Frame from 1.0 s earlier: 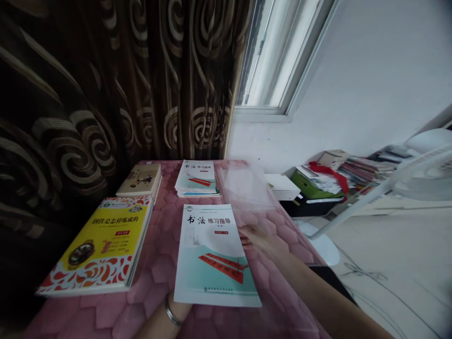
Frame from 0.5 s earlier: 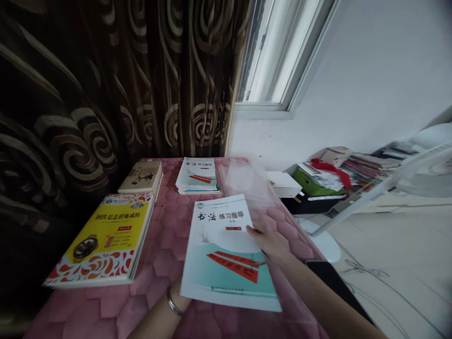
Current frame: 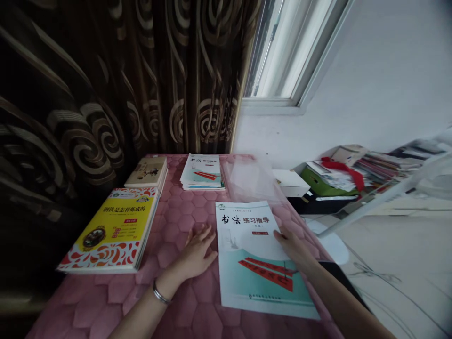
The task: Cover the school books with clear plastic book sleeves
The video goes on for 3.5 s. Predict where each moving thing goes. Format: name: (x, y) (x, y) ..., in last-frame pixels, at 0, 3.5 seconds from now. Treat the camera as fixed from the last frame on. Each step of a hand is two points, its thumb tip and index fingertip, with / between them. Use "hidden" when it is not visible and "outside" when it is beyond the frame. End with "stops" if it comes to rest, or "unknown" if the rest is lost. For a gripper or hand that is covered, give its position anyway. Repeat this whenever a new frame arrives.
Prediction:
white and teal calligraphy workbook: (258, 256) (251, 241)
right hand: (272, 230)/(270, 233) (266, 217)/(269, 225)

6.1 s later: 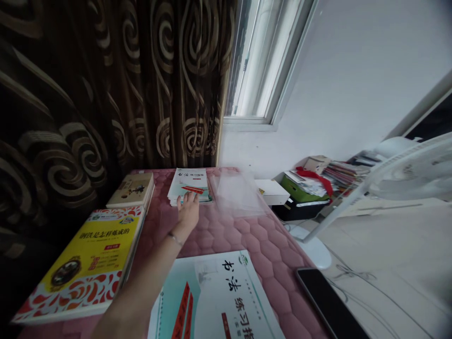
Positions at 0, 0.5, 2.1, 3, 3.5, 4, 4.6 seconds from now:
white and teal calligraphy workbook: hidden (209, 313) (212, 312) (211, 313) (208, 294) (208, 286) (206, 284)
clear plastic book sleeve: (198, 235) (196, 238) (196, 238) (196, 238) (196, 238) (195, 226) (194, 215)
left hand: (193, 205)/(200, 199) (187, 284)/(194, 264) (163, 269)/(159, 282) (166, 281)/(163, 260) (164, 261)/(163, 255) unknown

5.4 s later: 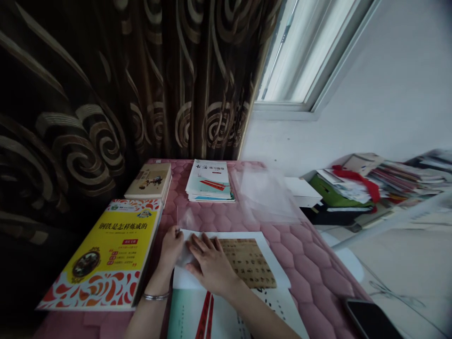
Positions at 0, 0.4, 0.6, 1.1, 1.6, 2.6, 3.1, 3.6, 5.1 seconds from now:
white and teal calligraphy workbook: (230, 297) (227, 294) (227, 290) (227, 293) (226, 292) (227, 292) (228, 291) (233, 292) (231, 286)
clear plastic book sleeve: (220, 223) (221, 220) (221, 219) (219, 220) (216, 219) (217, 216) (215, 214) (217, 216) (227, 210)
left hand: (179, 232)/(183, 229) (179, 230)/(182, 230) (178, 230)/(182, 232) (176, 234)/(177, 234) (177, 235)/(172, 231) (205, 230)/(214, 219) (223, 222)/(228, 215) (223, 222)/(230, 214) (187, 232)/(186, 235)
right hand: (186, 265)/(186, 242) (191, 257)/(190, 239) (209, 258)/(208, 241) (208, 261)/(207, 243) (206, 258)/(206, 241) (228, 255)/(228, 240) (229, 251)/(228, 236) (256, 230)/(256, 231) (270, 228)/(269, 238)

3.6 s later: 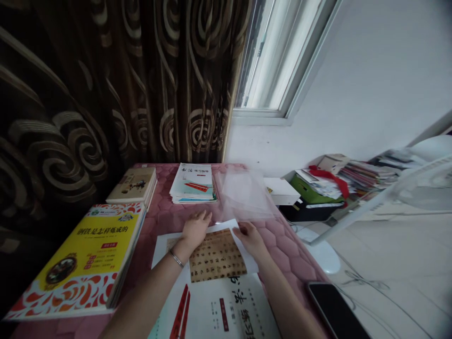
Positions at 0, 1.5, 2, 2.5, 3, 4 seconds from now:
white and teal calligraphy workbook: (210, 287) (206, 281) (205, 280) (205, 276) (205, 272) (203, 268)
clear plastic book sleeve: (198, 217) (204, 210) (206, 208) (204, 205) (204, 202) (204, 199)
left hand: (203, 222)/(210, 214) (166, 232)/(166, 236) (161, 230)/(161, 238) (164, 229)/(165, 235) stops
right hand: (233, 228)/(234, 228) (242, 224)/(243, 234) stops

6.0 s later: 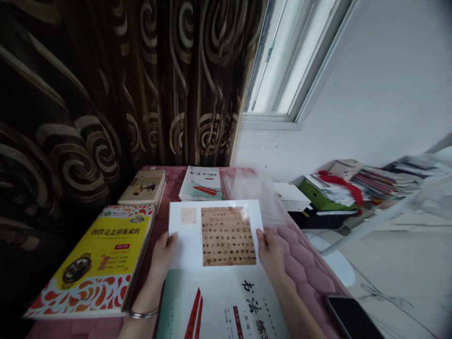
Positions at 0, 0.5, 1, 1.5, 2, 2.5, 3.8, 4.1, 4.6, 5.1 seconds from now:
clear plastic book sleeve: (215, 205) (210, 218) stops
left hand: (176, 234)/(176, 238) (171, 240)/(167, 238) (175, 243)/(164, 236) (213, 236)/(208, 221) (200, 228)/(188, 215) (194, 228)/(189, 215) (181, 245)/(178, 233) (178, 250)/(177, 237) (177, 251)/(179, 242) (177, 251)/(179, 241)

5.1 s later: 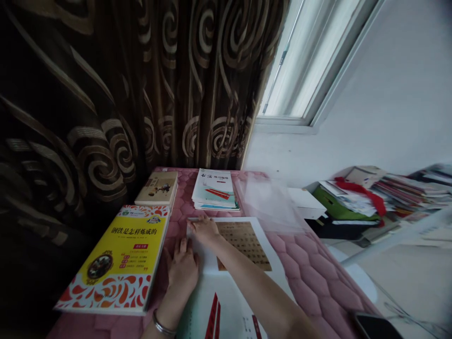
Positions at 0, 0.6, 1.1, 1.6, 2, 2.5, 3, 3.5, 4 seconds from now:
left hand: (192, 254)/(192, 244) (191, 253)/(192, 239) (234, 253)/(232, 237) (236, 253)/(232, 238) (238, 253)/(234, 238) (273, 259)/(265, 241) (274, 259)/(265, 241) (274, 260)/(265, 241) (220, 246)/(216, 234)
right hand: (189, 226)/(188, 224) (235, 243)/(238, 233) (238, 236)/(239, 233) (225, 225)/(227, 218) (260, 242)/(253, 236) (258, 225)/(263, 225) (258, 231)/(263, 232) (256, 224)/(260, 225) (260, 234)/(264, 235)

